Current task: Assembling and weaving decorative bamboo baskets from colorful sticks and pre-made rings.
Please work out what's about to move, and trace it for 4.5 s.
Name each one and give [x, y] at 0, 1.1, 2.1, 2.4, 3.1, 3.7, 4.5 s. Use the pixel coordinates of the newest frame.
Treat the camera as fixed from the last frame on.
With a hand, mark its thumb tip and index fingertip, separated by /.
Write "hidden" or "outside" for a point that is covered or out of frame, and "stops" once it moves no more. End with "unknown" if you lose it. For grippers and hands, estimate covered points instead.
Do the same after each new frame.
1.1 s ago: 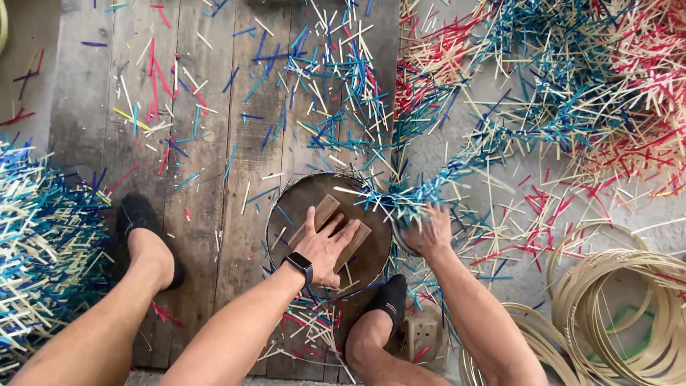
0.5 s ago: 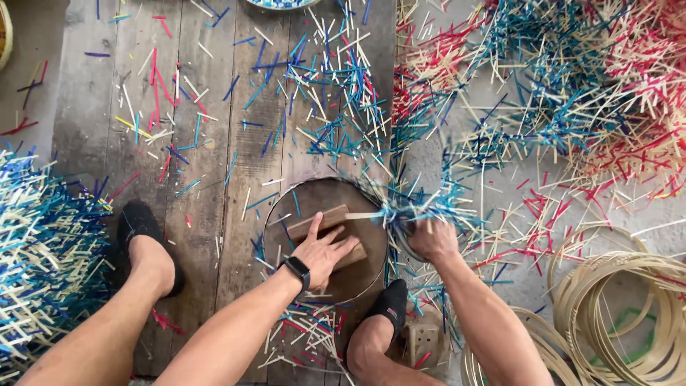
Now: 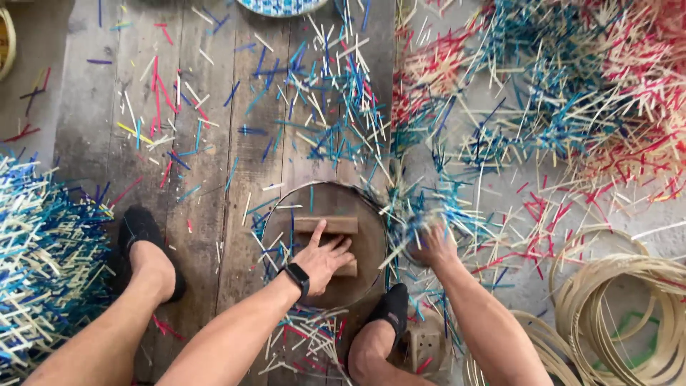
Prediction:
large metal scissors: [405, 233] [408, 231] [459, 287] [464, 238] [440, 216] [453, 215] [453, 215]
fringe of blue and cream bamboo strips: [431, 206] [428, 213] [511, 141] stops
left hand: [321, 279]/[350, 250] [318, 280]/[336, 276] [319, 279]/[337, 271] [322, 255]/[319, 238] [340, 155]/[331, 147] [351, 195]/[344, 193] [269, 231]/[270, 231]
right hand: [418, 238]/[423, 235] [414, 220]/[413, 214] [462, 290]/[468, 286] [456, 242]/[463, 245] [438, 234]/[453, 233] [384, 243]/[388, 239] [383, 257]/[384, 261]

